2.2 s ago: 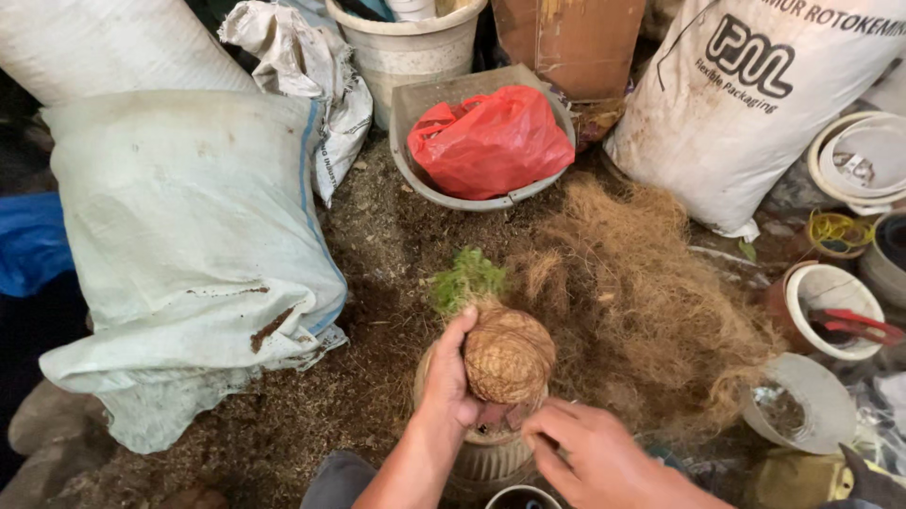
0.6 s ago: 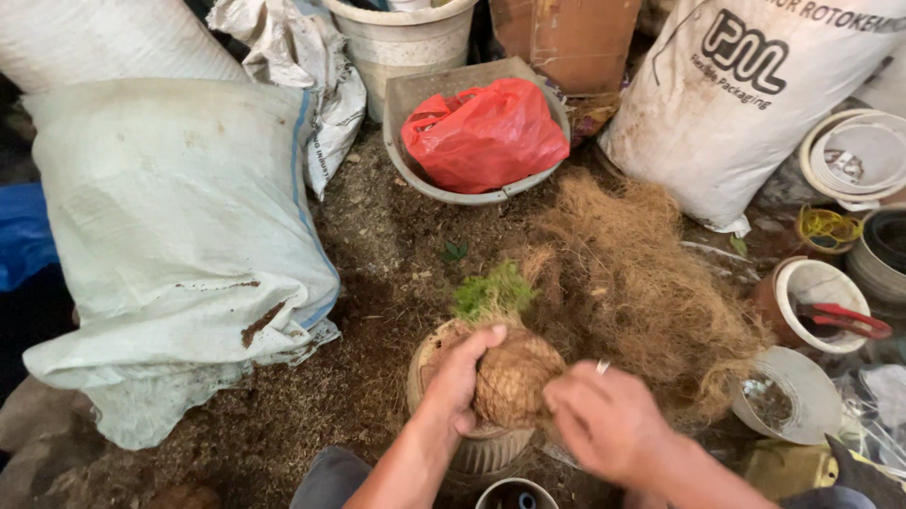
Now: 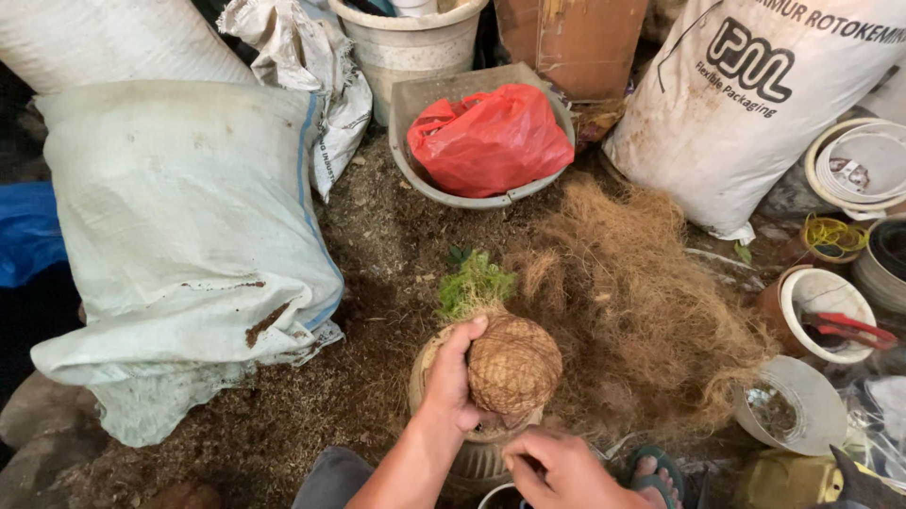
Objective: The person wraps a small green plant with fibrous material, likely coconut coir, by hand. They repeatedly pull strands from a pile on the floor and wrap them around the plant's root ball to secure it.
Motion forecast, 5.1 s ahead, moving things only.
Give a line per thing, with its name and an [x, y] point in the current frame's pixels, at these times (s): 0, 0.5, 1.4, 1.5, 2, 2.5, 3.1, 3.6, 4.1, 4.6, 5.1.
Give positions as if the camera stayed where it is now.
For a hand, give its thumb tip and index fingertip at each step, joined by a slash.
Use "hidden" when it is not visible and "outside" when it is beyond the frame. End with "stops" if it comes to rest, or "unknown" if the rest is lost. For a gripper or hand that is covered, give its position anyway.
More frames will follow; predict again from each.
small green plant with coir-wrapped root ball: [510, 359] [535, 385] [552, 387] [550, 387] [505, 353] [545, 396] [508, 353] [518, 362] [537, 397] [513, 361] [528, 377]
left hand: [486, 322]/[502, 327] [506, 347]/[526, 337] [505, 347]/[541, 362] [505, 344]/[540, 362] [474, 321]/[506, 323] [524, 346]/[540, 354] [485, 316]/[500, 326] [491, 324]/[517, 330] [529, 349]/[539, 358] [490, 316]/[510, 322] [505, 333]/[533, 340]
right hand: [515, 463]/[511, 454] [559, 347]/[552, 340] [576, 332]/[570, 335] [574, 332]/[570, 335] [528, 400]/[526, 391] [564, 337]/[561, 332] [530, 439]/[525, 428] [532, 392]/[524, 371] [570, 355]/[567, 348] [542, 448]/[538, 439] [539, 391]/[536, 359]

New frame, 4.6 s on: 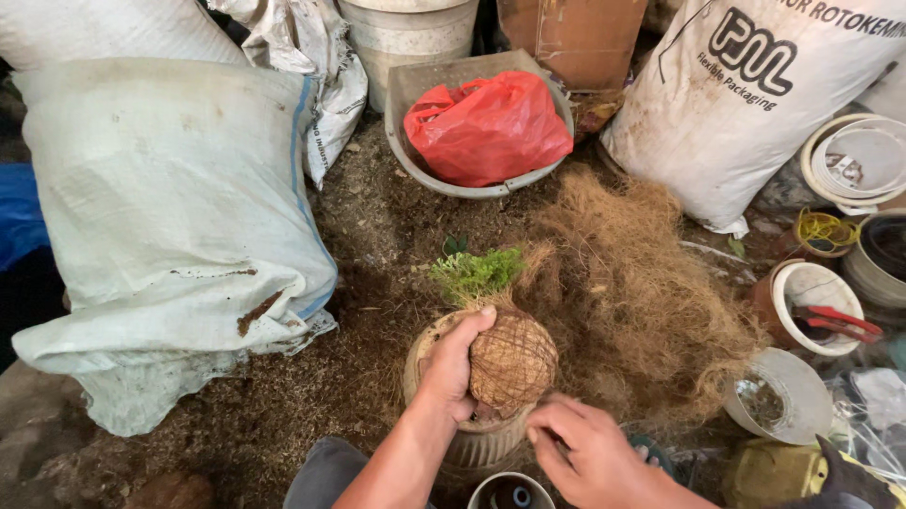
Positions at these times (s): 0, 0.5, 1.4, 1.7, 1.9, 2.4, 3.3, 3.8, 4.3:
small green plant with coir-wrapped root ball: [510, 353] [525, 370] [533, 378] [525, 360] [535, 388] [529, 365] [522, 367] [540, 386] [533, 368]
left hand: [488, 309]/[507, 315] [503, 325]/[530, 333] [509, 341]/[521, 337] [510, 334]/[470, 318] [526, 360]/[472, 337] [509, 333]/[482, 328] [513, 335]/[474, 323] [513, 351]/[497, 358] [520, 338]/[479, 374]
right hand: [539, 440]/[535, 431] [536, 384]/[533, 352] [548, 367]/[549, 339] [520, 459]/[516, 450] [570, 381]/[567, 374] [513, 438]/[503, 416] [532, 459]/[527, 449] [529, 412]/[546, 342] [541, 424]/[535, 420]

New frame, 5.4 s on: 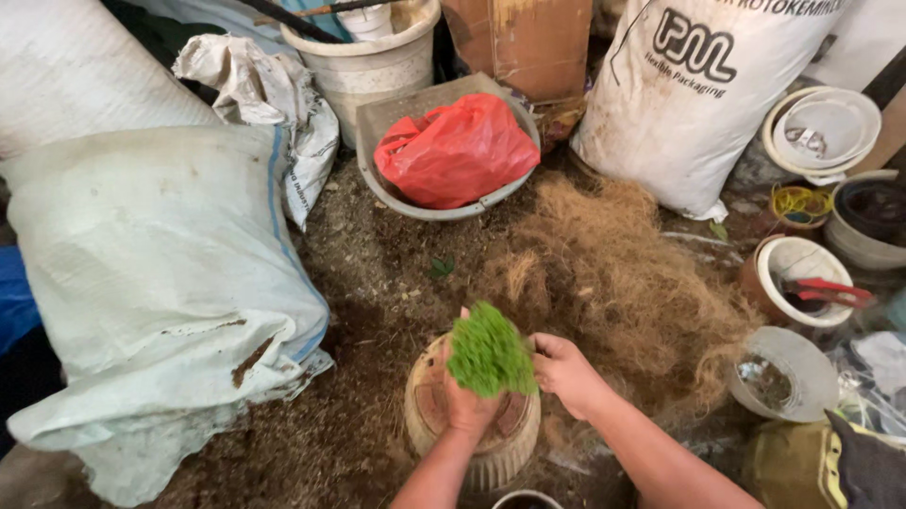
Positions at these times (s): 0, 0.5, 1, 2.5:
small green plant with coir-wrapped root ball: [490, 361] [511, 415] [498, 406] [529, 426]
left hand: [514, 370]/[495, 343] [468, 431]/[493, 386] [460, 412]/[462, 417] [526, 402]/[536, 380]
right hand: [527, 365]/[523, 366] [505, 386]/[508, 365] [503, 397]/[508, 367] [556, 409]/[562, 394]

